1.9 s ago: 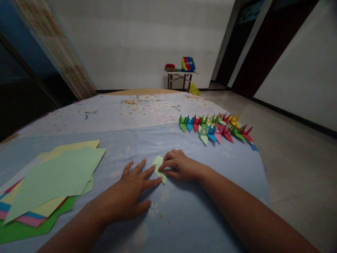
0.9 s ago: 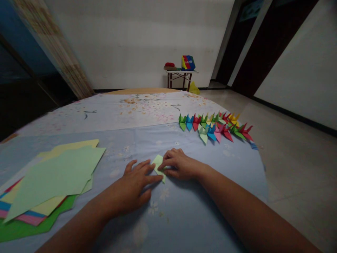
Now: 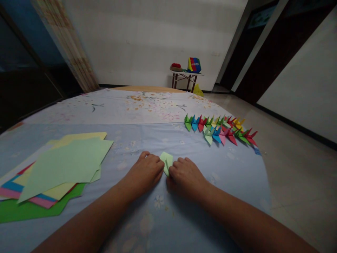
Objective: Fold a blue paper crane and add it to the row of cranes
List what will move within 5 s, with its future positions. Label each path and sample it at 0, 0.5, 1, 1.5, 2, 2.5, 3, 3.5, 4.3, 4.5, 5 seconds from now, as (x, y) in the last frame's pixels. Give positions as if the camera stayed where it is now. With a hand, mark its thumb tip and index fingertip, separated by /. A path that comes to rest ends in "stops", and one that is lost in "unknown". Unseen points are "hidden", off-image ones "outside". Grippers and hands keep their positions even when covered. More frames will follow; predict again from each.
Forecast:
left hand: (162, 170)/(161, 174) (166, 171)/(163, 174) (169, 174)/(164, 172) (172, 182)/(166, 170) (167, 174)/(164, 171) (168, 190)/(165, 170) (166, 186)/(164, 168) (171, 198)/(168, 176) (167, 194)/(170, 177) (168, 198)/(171, 177) (170, 209)/(173, 179)
right hand: (169, 178)/(171, 177) (176, 177)/(177, 179) (170, 168)/(168, 166) (170, 168)/(168, 166) (170, 168)/(168, 166) (169, 168)/(164, 164) (168, 168)/(162, 164) (168, 168)/(162, 163) (170, 161)/(166, 158) stops

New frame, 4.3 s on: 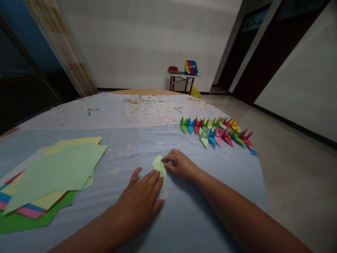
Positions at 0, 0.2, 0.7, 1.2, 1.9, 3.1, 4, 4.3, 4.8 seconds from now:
light green folded origami paper: (159, 167) (159, 167) (159, 166) (159, 166) (159, 166) (159, 166) (161, 169) (160, 157) (152, 148)
left hand: (162, 200)/(165, 182) (162, 204)/(166, 182) (164, 216)/(168, 184) (161, 219)/(167, 185) (160, 225)/(169, 184) (165, 223)/(169, 184) (158, 171)/(161, 159) (161, 163)/(161, 158) (157, 155)/(155, 158)
right hand: (165, 166)/(161, 162) (164, 164)/(163, 163) (164, 163)/(163, 163) (164, 163)/(164, 163) (164, 164)/(163, 163) (160, 165)/(162, 150) (164, 161)/(166, 159) (165, 152)/(169, 151) (158, 160)/(160, 163)

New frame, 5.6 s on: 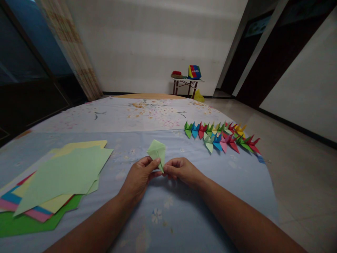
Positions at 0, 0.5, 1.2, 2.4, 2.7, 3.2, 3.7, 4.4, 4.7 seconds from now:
left hand: (163, 160)/(162, 162) (164, 162)/(164, 163) (161, 161)/(160, 161) (162, 160)/(162, 160) (165, 165)/(162, 162) (162, 162)/(160, 158) (164, 163)/(162, 159) (163, 161)/(163, 157) (157, 155)/(161, 158)
right hand: (162, 167)/(164, 174) (163, 168)/(167, 174) (159, 173)/(163, 172) (161, 170)/(166, 171) (163, 169)/(166, 171) (160, 171)/(160, 170) (161, 169)/(165, 171) (161, 170)/(164, 173) (158, 175)/(163, 178)

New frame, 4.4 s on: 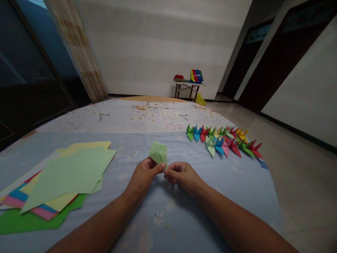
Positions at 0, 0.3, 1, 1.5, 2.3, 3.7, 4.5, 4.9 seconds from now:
light green folded origami paper: (159, 154) (159, 157) (167, 172) (166, 174) stops
left hand: (166, 163)/(165, 159) (161, 157)/(164, 160) (166, 164)/(168, 163) (163, 167)/(164, 168) (163, 166)/(161, 167) (160, 168)/(163, 167) (161, 169)/(164, 169) (161, 170)/(164, 169)
right hand: (164, 172)/(167, 175) (161, 177)/(166, 179) (169, 166)/(171, 167) (170, 168)/(168, 168) (168, 167)/(169, 165) (170, 166)/(168, 167) stops

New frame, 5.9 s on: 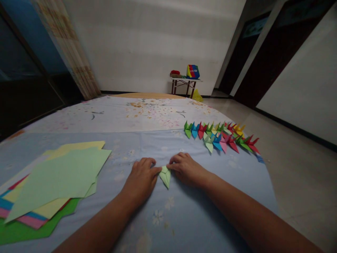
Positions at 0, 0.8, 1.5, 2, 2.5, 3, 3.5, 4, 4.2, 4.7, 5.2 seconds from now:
light green folded origami paper: (165, 175) (166, 176) (166, 176) (165, 176) (165, 176) (164, 177) (164, 177) (162, 175) (162, 175) (169, 164) (172, 166)
left hand: (154, 175)/(162, 170) (158, 179)/(166, 171) (155, 183)/(165, 169) (150, 188)/(161, 171) (149, 190)/(163, 171) (156, 190)/(163, 173) (159, 192)/(163, 174) (154, 185)/(155, 166) (153, 183)/(154, 166) (167, 156)/(168, 157) (170, 160)/(173, 159)
right hand: (174, 170)/(167, 170) (171, 172)/(162, 168) (175, 169)/(166, 169) (177, 165)/(168, 166) (177, 167)/(167, 167) (176, 168)/(169, 166) (175, 166)/(169, 163) (175, 168)/(166, 161) (170, 170)/(165, 162) (173, 158)/(171, 160) (176, 153)/(173, 155)

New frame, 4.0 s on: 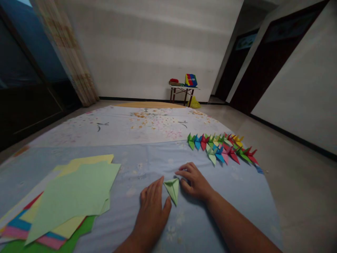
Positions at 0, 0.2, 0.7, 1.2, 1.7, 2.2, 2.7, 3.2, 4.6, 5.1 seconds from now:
light green folded origami paper: (172, 189) (172, 189) (179, 177) (182, 180) (179, 175) (180, 177) (177, 174) (175, 173) (179, 166) (177, 168)
left hand: (164, 198)/(163, 179) (163, 196)/(163, 179) (176, 170)/(176, 170) (179, 174)/(181, 172) (183, 174)/(179, 171) (177, 170)/(177, 170) (173, 168)/(173, 167) (171, 166)/(169, 164) (174, 167)/(174, 166) (174, 166)/(173, 163)
right hand: (182, 181)/(174, 174) (178, 183)/(173, 175) (181, 171)/(179, 173) (184, 167)/(180, 168) (184, 168)/(181, 170) (186, 165)/(183, 167) (188, 174)/(181, 172) (183, 174)/(182, 174) (186, 169)/(186, 173) (184, 172)/(182, 172)

